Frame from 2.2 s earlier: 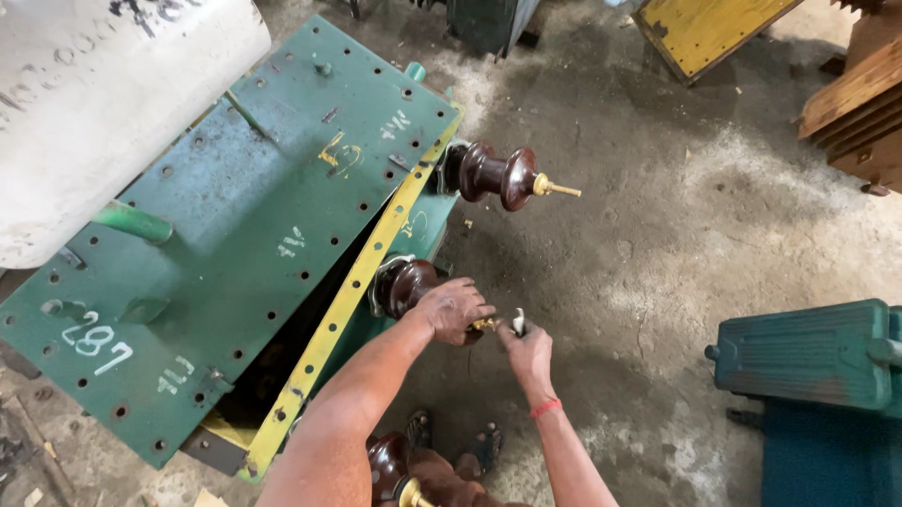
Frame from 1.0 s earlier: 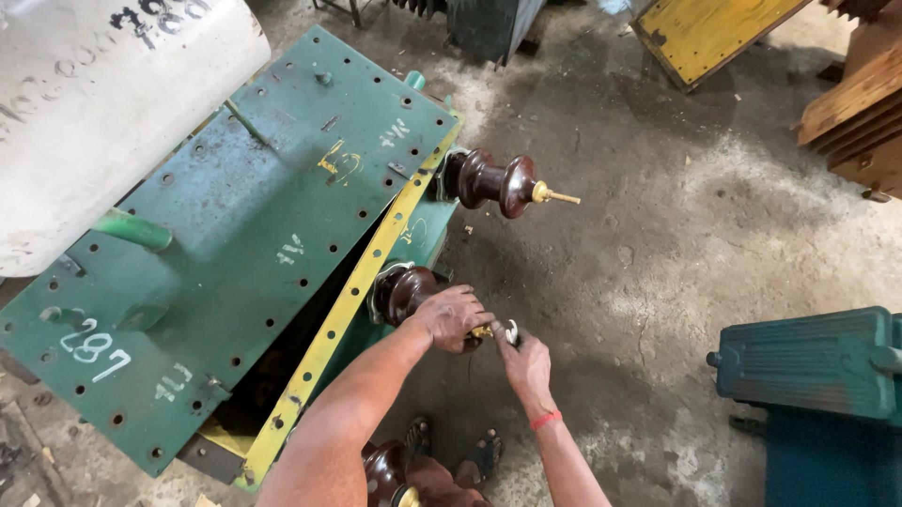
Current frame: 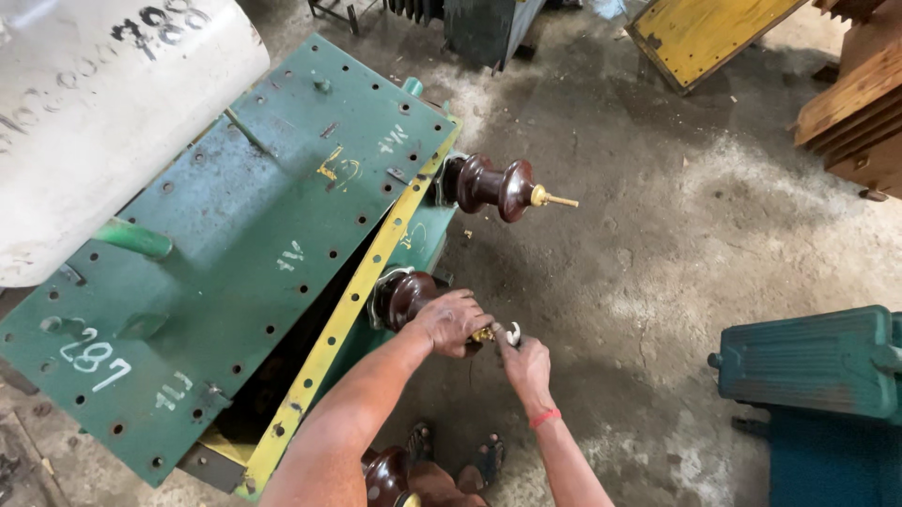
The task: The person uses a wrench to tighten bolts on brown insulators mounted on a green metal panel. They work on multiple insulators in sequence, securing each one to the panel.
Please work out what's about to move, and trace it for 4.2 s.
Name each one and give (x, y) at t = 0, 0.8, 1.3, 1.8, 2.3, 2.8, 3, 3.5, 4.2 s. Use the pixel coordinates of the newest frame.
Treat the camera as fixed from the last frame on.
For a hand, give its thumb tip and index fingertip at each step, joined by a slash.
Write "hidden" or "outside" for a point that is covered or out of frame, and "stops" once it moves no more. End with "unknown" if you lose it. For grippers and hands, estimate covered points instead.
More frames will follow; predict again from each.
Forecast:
silver open-ended wrench: (514, 337) (515, 340) (514, 337) (502, 343) (555, 392) (512, 355) (498, 348) (465, 430) (454, 400)
left hand: (472, 349)/(488, 322) (474, 345)/(486, 323) (472, 347)/(484, 322) (473, 346)/(484, 322) (470, 357)/(486, 328) (465, 365)/(484, 338) (463, 368)/(483, 341) (460, 370)/(479, 342) (456, 366)/(478, 341)
right hand: (495, 333)/(506, 341) (492, 336)/(502, 338) (494, 333)/(502, 341) (490, 339)/(501, 339) (531, 376)/(531, 403) (504, 358)/(515, 356) (499, 356)/(501, 346) (473, 400)/(464, 402) (470, 372)/(456, 373)

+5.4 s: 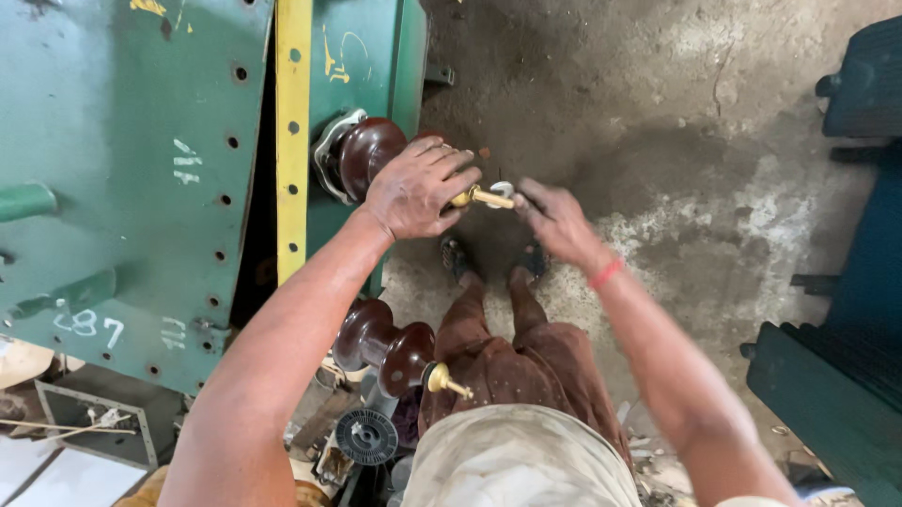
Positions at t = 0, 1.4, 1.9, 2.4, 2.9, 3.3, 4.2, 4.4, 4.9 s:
silver open-ended wrench: (513, 197) (461, 237) (508, 161) (474, 258) (507, 163) (502, 230) (464, 238) (472, 261) (508, 159)
right hand: (508, 204)/(509, 205) (469, 219)/(468, 205) (514, 179)/(507, 170) (474, 241)/(462, 248) (499, 182)/(501, 174) (503, 223)/(506, 230) (478, 204)/(466, 218) (479, 242)/(469, 258) (505, 184)/(510, 169)

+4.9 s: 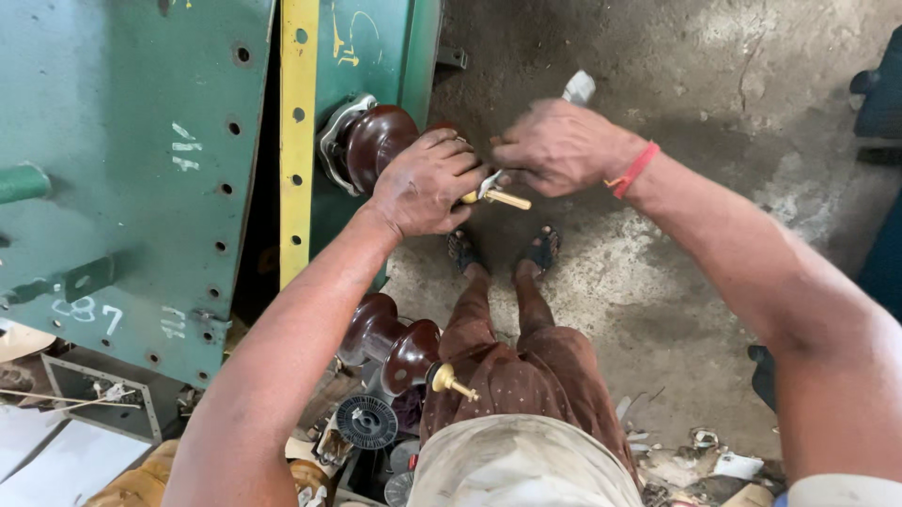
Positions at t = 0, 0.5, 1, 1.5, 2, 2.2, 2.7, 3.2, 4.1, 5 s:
silver open-ended wrench: (524, 151) (516, 230) (520, 185) (490, 223) (510, 207) (520, 162) (486, 232) (540, 280) (502, 328) (523, 312)
left hand: (465, 209)/(485, 170) (464, 207)/(485, 170) (463, 210)/(485, 170) (461, 213)/(484, 172) (462, 211)/(482, 173) (462, 213)/(481, 175) (458, 213)/(481, 172) (489, 207)/(500, 155) (455, 341)/(476, 319) (457, 333)/(471, 315)
right hand: (520, 178)/(526, 162) (500, 243)/(494, 246) (510, 188)/(524, 185) (495, 200)/(489, 202) (510, 207)/(509, 217) (501, 188)/(511, 172) (497, 204)/(482, 220) (537, 284)/(535, 286) (483, 331)/(511, 321) (497, 318)/(516, 308)

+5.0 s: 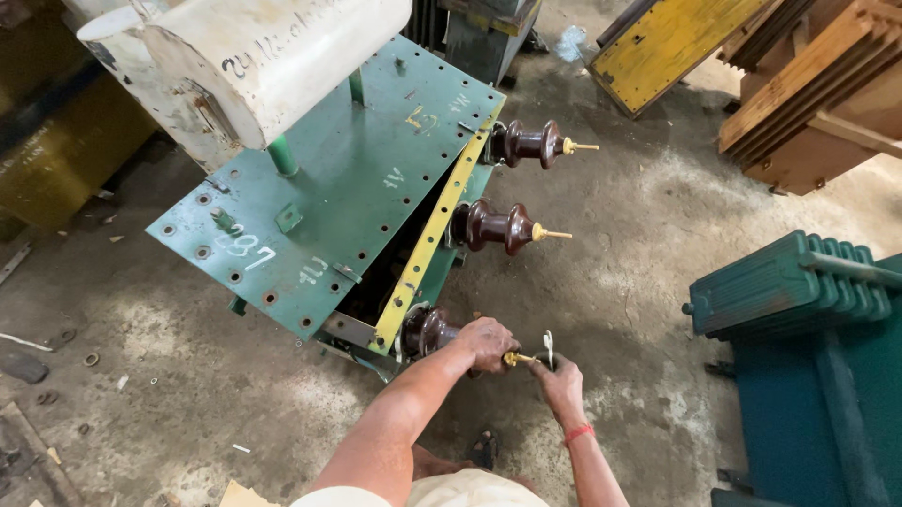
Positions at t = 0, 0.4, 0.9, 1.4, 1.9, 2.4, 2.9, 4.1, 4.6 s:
silver open-ended wrench: (550, 352) (561, 356) (566, 353) (559, 348) (552, 343) (545, 340) (541, 376) (544, 345) (548, 348)
right hand: (535, 349)/(540, 361) (539, 349)/(542, 362) (544, 345)/(545, 355) (539, 345)/(543, 350) (525, 344)/(537, 333) (529, 337)/(528, 349) (527, 337)/(528, 366) (525, 338)/(526, 356) (520, 340)/(525, 347)

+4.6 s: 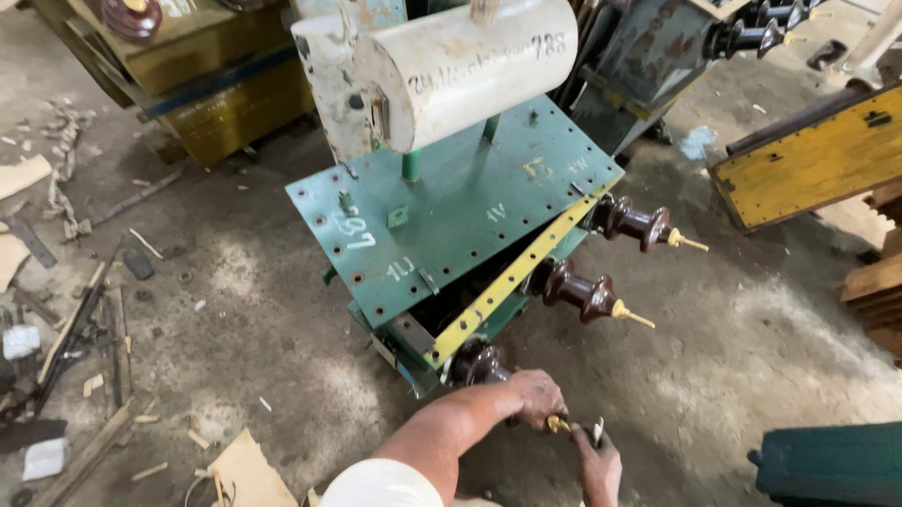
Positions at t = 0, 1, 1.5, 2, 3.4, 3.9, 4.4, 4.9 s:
silver open-ended wrench: (598, 435) (590, 435) (586, 437) (582, 445) (582, 443) (583, 441) (589, 441) (589, 455)
right hand: (571, 415)/(573, 424) (568, 416)/(574, 431) (567, 418)/(568, 441) (568, 415)/(559, 437) (561, 425)/(561, 427) (560, 422)/(564, 425) (562, 416)/(573, 438) (570, 433)/(576, 448)

